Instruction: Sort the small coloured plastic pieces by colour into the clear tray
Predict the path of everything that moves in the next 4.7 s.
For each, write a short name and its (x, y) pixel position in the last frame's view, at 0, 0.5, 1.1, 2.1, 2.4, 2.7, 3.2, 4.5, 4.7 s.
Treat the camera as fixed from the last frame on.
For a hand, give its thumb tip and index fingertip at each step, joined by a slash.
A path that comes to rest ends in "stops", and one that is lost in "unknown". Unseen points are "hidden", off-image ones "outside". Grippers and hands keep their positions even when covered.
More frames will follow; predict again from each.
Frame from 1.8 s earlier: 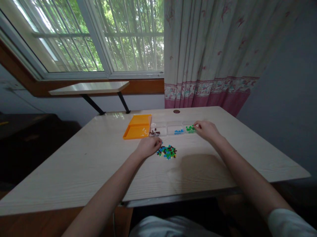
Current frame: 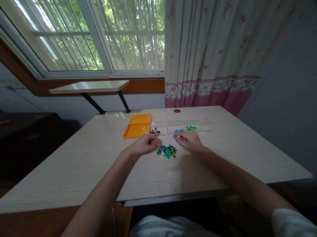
small blue plastic piece: (174, 136) (177, 134) (178, 133) (181, 125) hidden hidden hidden hidden hidden
small white plastic piece: hidden hidden hidden hidden hidden (160, 143) (168, 141) stops
left hand: (160, 146)/(160, 146) (160, 154)/(157, 154) (160, 154)/(159, 152) (155, 152)/(157, 153) (155, 152)/(156, 153) (159, 147)/(157, 150) (169, 142)/(169, 144) stops
right hand: (175, 138)/(174, 137) (179, 136)/(177, 135) (180, 135)/(178, 134) (184, 126)/(182, 125) (184, 129)/(182, 128) (177, 138)/(175, 137) (170, 143)/(169, 142) stops

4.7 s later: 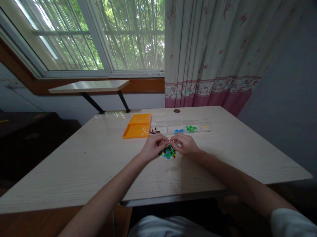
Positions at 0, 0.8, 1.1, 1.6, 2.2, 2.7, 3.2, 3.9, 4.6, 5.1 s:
small white plastic piece: (169, 141) (163, 135) (162, 135) (146, 127) hidden hidden hidden hidden hidden hidden
small blue plastic piece: hidden hidden hidden hidden (172, 143) (169, 144) (168, 143) (178, 132) (179, 131) (181, 126)
left hand: (169, 143)/(169, 143) (162, 137)/(162, 137) (161, 137)/(162, 136) (146, 128)/(146, 129) (155, 136)/(155, 136) (167, 146)/(167, 146) (167, 145)/(168, 145) (161, 146)/(165, 147) (158, 145)/(163, 145) (159, 144)/(161, 145)
right hand: (172, 143)/(171, 142) (174, 146)/(169, 145) (174, 145)/(170, 145) (175, 145)/(173, 144) (173, 143)/(173, 143) (171, 144)/(170, 144) (171, 144)/(170, 143) (181, 134)/(178, 133) (182, 134)/(179, 133) (183, 127)/(181, 127)

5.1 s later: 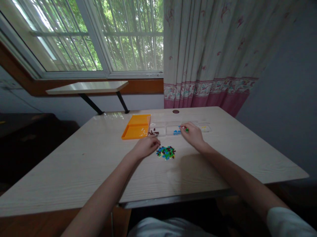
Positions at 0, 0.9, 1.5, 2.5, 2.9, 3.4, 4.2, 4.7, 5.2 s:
small brown plastic piece: hidden (167, 140) (167, 140) (160, 134) (158, 133) (148, 130) hidden hidden hidden
left hand: (158, 145)/(160, 146) (166, 141)/(165, 145) (166, 142)/(166, 142) (158, 135)/(159, 134) (157, 134)/(158, 134) (149, 131)/(148, 132) (166, 144)/(166, 144) stops
right hand: (182, 128)/(180, 127) (170, 143)/(168, 142) (170, 143)/(168, 141) (172, 145)/(169, 145) (173, 145)/(169, 145) (173, 144)/(171, 145) (171, 142)/(170, 142) stops

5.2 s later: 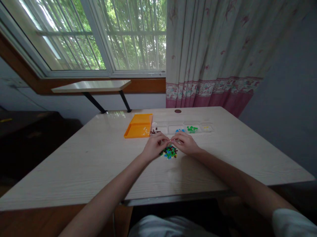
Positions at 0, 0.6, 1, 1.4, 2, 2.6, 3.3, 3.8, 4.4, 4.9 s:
small white plastic piece: (170, 140) (171, 140) (165, 137) (161, 133) (155, 129) (142, 129) hidden hidden hidden hidden
small brown plastic piece: hidden hidden hidden hidden hidden (175, 145) (171, 141) (167, 137) (161, 130) (161, 130)
left hand: (169, 142)/(170, 142) (169, 143)/(170, 142) (164, 138)/(165, 138) (161, 135)/(161, 134) (154, 131)/(154, 131) (141, 129)/(141, 129) (169, 142)/(169, 142) (164, 139)/(165, 139) (159, 134)/(160, 133) (159, 134)/(159, 133)
right hand: (172, 142)/(171, 141) (173, 142)/(172, 142) (177, 144)/(175, 144) (178, 153)/(177, 151) (178, 149)/(177, 149) (177, 144)/(177, 146) (173, 140)/(173, 141) (176, 142)/(175, 142) (178, 148)/(176, 148) (178, 148)/(176, 148)

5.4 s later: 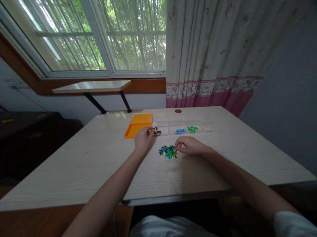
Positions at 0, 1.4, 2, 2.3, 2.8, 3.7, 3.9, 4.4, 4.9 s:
small green plastic piece: hidden (171, 143) (171, 142) (177, 137) (179, 134) (196, 125) hidden hidden hidden
left hand: (154, 130)/(154, 130) (169, 144)/(170, 144) (169, 143)/(170, 143) (162, 146)/(160, 148) (159, 150)/(156, 152) (157, 150)/(156, 152) (157, 152)/(156, 152) (157, 151)/(159, 151) (158, 151)/(160, 151)
right hand: (179, 148)/(176, 148) (173, 145)/(173, 143) (174, 144)/(173, 143) (179, 138)/(177, 138) (181, 136)/(180, 135) (197, 126)/(196, 127) (195, 127)/(194, 127) (179, 140)/(178, 142) (179, 141)/(178, 142)

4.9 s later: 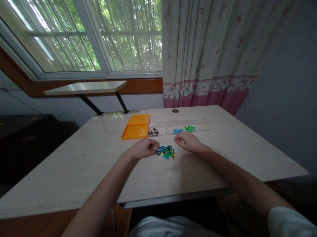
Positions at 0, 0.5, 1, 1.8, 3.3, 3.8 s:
small white plastic piece: (157, 149) (166, 142) (168, 142) (168, 141) (141, 130) hidden
left hand: (155, 152)/(157, 151) (165, 143)/(164, 145) (168, 144)/(167, 145) (168, 144)/(167, 143) (141, 130)/(140, 131) (145, 132)/(145, 131)
right hand: (176, 141)/(175, 142) (172, 143)/(170, 142) (171, 144)/(169, 143) (171, 144)/(170, 143) (176, 149)/(175, 150) (174, 145)/(173, 145)

